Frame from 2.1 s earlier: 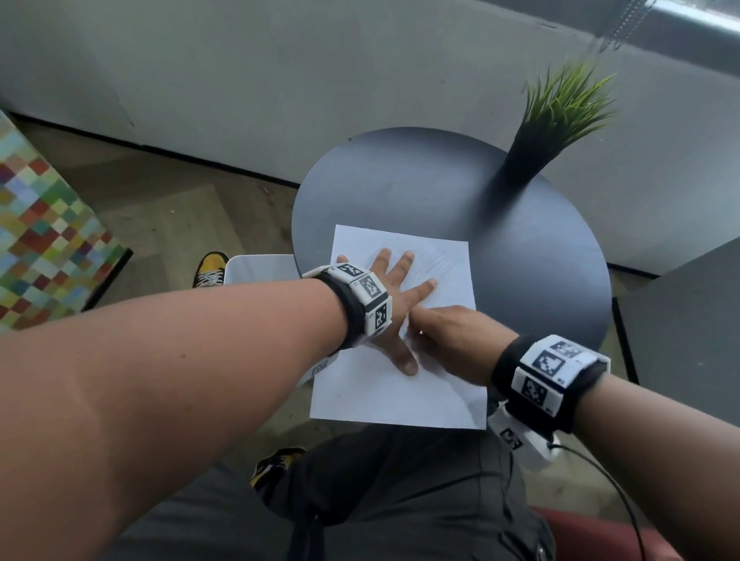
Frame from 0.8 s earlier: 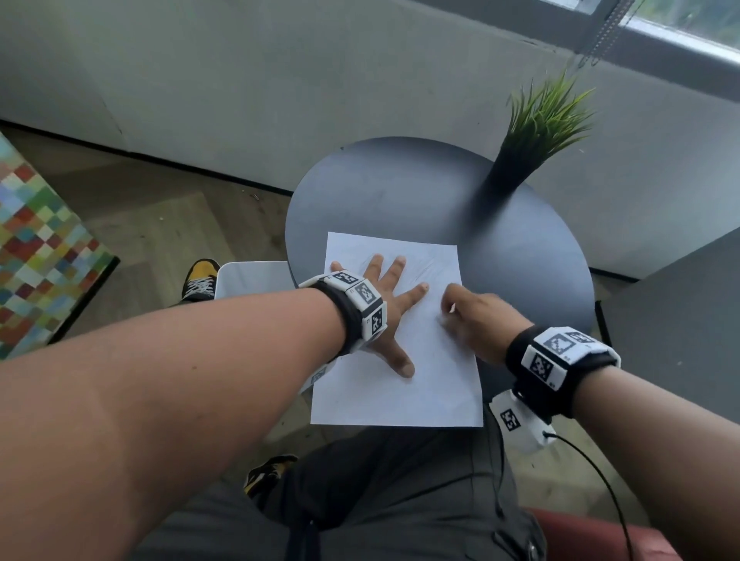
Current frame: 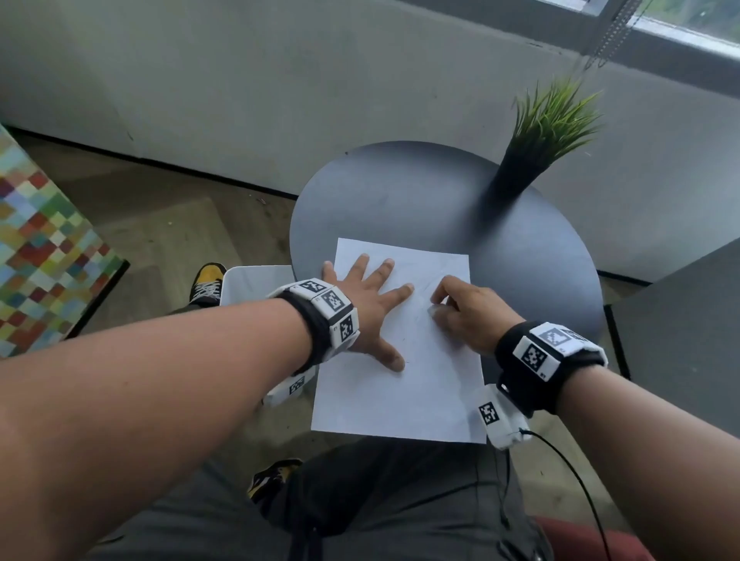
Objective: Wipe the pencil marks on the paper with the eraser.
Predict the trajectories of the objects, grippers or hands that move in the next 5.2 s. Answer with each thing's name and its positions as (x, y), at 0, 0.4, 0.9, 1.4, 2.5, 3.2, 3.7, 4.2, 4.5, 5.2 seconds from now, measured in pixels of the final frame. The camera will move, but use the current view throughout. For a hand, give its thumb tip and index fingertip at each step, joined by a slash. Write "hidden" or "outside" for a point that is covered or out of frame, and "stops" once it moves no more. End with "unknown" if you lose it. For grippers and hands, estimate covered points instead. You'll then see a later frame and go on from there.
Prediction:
white sheet of paper: (401, 340) (400, 339) (401, 343) (401, 341) (422, 328) (422, 331) (423, 331) (430, 352) (433, 371) (437, 372)
small white eraser: (432, 309) hidden hidden hidden hidden hidden (412, 319) (444, 327) (414, 288) hidden
left hand: (405, 366)/(410, 281) (403, 370)/(419, 283) (401, 373)/(418, 284) (404, 373)/(421, 284) (390, 378)/(407, 289) (385, 378)/(400, 283) (387, 378)/(400, 284) (385, 351)/(376, 267) (383, 367)/(392, 272) (380, 370)/(397, 276)
right hand: (435, 305)/(438, 304) (436, 308)/(438, 306) (421, 310)/(425, 308) (424, 326)/(426, 324) (410, 346)/(418, 340) (408, 338)/(415, 336) (414, 319)/(421, 318) (441, 326)/(451, 325) (415, 285)/(415, 284) (406, 304)/(407, 301)

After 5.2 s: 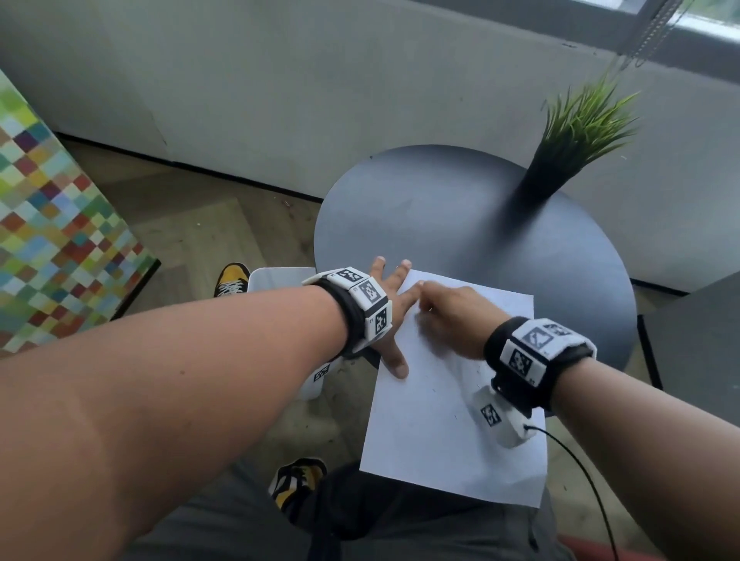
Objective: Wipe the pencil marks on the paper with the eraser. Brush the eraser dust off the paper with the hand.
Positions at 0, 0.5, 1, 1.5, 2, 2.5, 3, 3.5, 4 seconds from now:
white sheet of paper: (460, 379) (449, 356) (443, 318) stops
left hand: (402, 376)/(420, 281) (398, 330)/(401, 284) (389, 314)/(388, 273) (389, 317)/(387, 274) (375, 301)/(387, 272) stops
right hand: (429, 309)/(431, 307) (522, 318)/(523, 312) (474, 284)/(468, 281) (476, 259)/(466, 264) (434, 297)/(428, 304) (427, 237)/(420, 253) (554, 252)/(518, 261) (539, 258)/(527, 262) (509, 247)/(499, 255)

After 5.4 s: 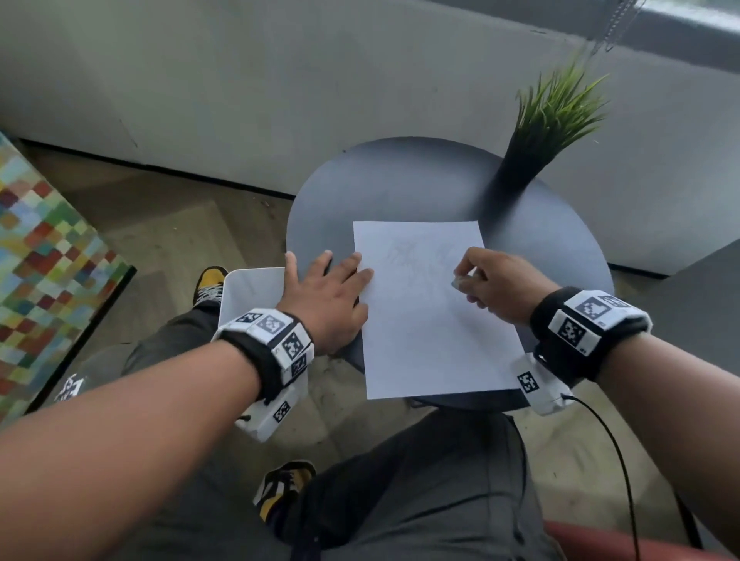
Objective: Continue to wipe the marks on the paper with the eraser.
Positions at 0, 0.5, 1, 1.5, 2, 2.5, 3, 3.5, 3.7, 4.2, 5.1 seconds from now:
white sheet of paper: (430, 303) (434, 307) (433, 306) (441, 325) (445, 361) stops
small white eraser: (458, 282) (449, 293) (440, 304) (447, 288) (433, 302) (402, 304) (409, 297) (416, 289) (418, 291) (425, 281) hidden
left hand: (364, 298)/(371, 266) (405, 380)/(409, 288) (406, 382)/(413, 290) (400, 398)/(416, 306) (409, 337)/(394, 267) (418, 337)/(398, 268) (418, 338)/(397, 267) (417, 341)/(398, 268) (418, 342)/(400, 269) (419, 351)/(409, 267) (418, 352)/(410, 270)
right hand: (458, 279)/(462, 281) (419, 340)/(419, 335) (440, 304)/(440, 301) (449, 284)/(452, 283) (432, 299)/(440, 296) (405, 296)/(408, 295) (419, 276)/(420, 276) (418, 284)/(421, 283) (419, 284)/(423, 283) (429, 276)/(434, 277) (417, 292)/(420, 294)

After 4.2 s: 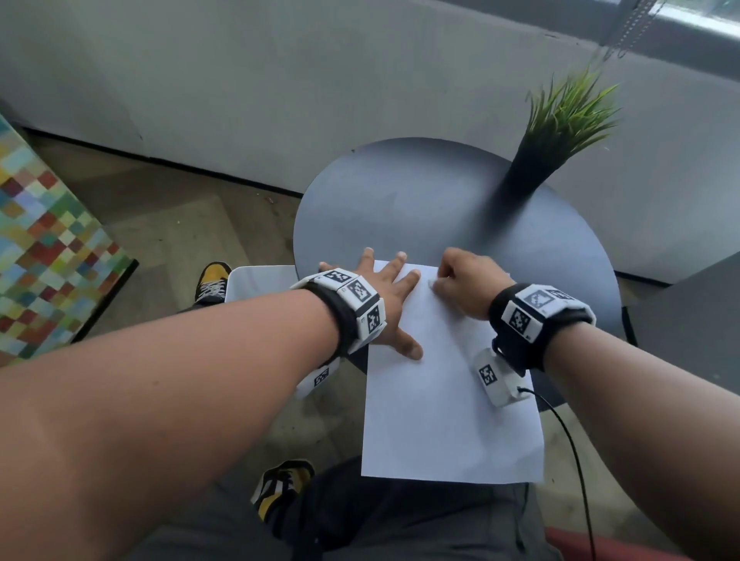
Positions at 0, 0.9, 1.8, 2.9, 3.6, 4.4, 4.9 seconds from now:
left hand: (425, 354)/(416, 269) (424, 356)/(417, 273) (425, 355)/(416, 272) (415, 355)/(422, 275) (408, 368)/(423, 277) stops
right hand: (437, 280)/(442, 281) (425, 296)/(427, 297) (426, 304)/(434, 308) (439, 289)/(448, 289) (421, 323)/(425, 319) (436, 296)/(439, 296) (424, 327)/(426, 324)

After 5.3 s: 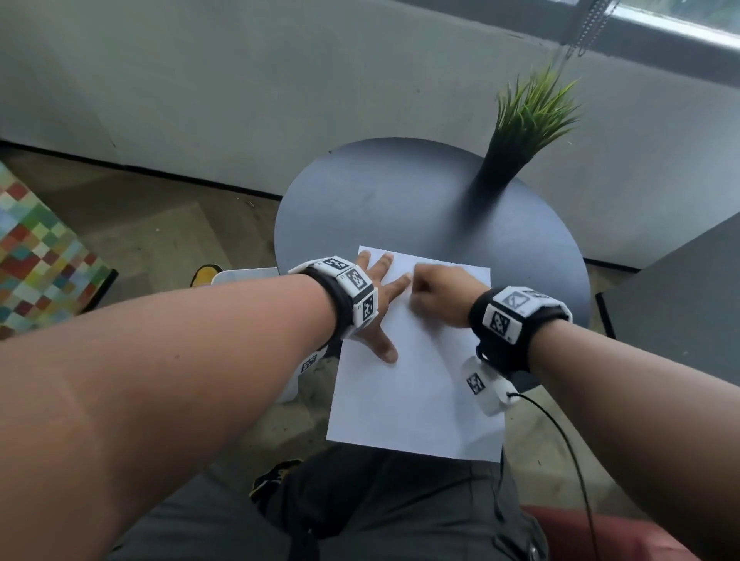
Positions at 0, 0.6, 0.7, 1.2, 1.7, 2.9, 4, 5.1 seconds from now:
left hand: (392, 359)/(408, 272) (402, 346)/(392, 283) (401, 347)/(393, 278) (400, 347)/(399, 269) (398, 348)/(401, 268) (396, 365)/(372, 283) (414, 362)/(412, 277) (412, 361)/(412, 270)
right hand: (416, 297)/(417, 295) (416, 287)/(423, 288) (419, 282)/(426, 281) (426, 276)/(428, 277) (425, 285)/(429, 285) (420, 268)/(414, 272) (455, 285)/(446, 287) (407, 329)/(406, 329)

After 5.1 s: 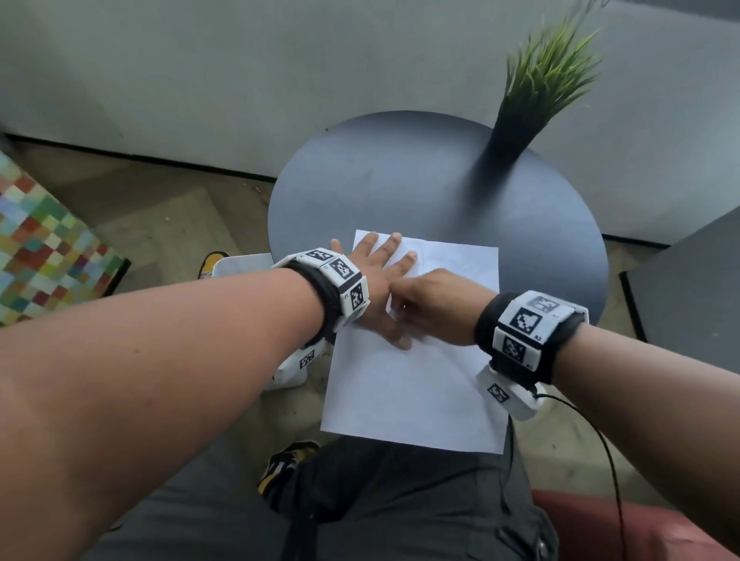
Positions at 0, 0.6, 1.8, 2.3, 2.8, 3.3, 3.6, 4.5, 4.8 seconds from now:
small white eraser: hidden hidden hidden (441, 279) hidden hidden hidden (460, 291) (461, 305)
left hand: (410, 346)/(411, 251) (407, 348)/(426, 259) (406, 349)/(427, 258) (409, 352)/(434, 262) (421, 347)/(433, 265) (418, 350)/(440, 266) (418, 352)/(440, 266) (421, 354)/(436, 265) (439, 392)/(461, 323)
right hand: (404, 313)/(403, 313) (423, 305)/(421, 308) (437, 286)/(440, 282) (440, 277)/(447, 274) (443, 305)/(443, 301) (445, 297)/(450, 292) (447, 291)/(452, 285) (461, 290)/(469, 289) (462, 303)/(469, 302)

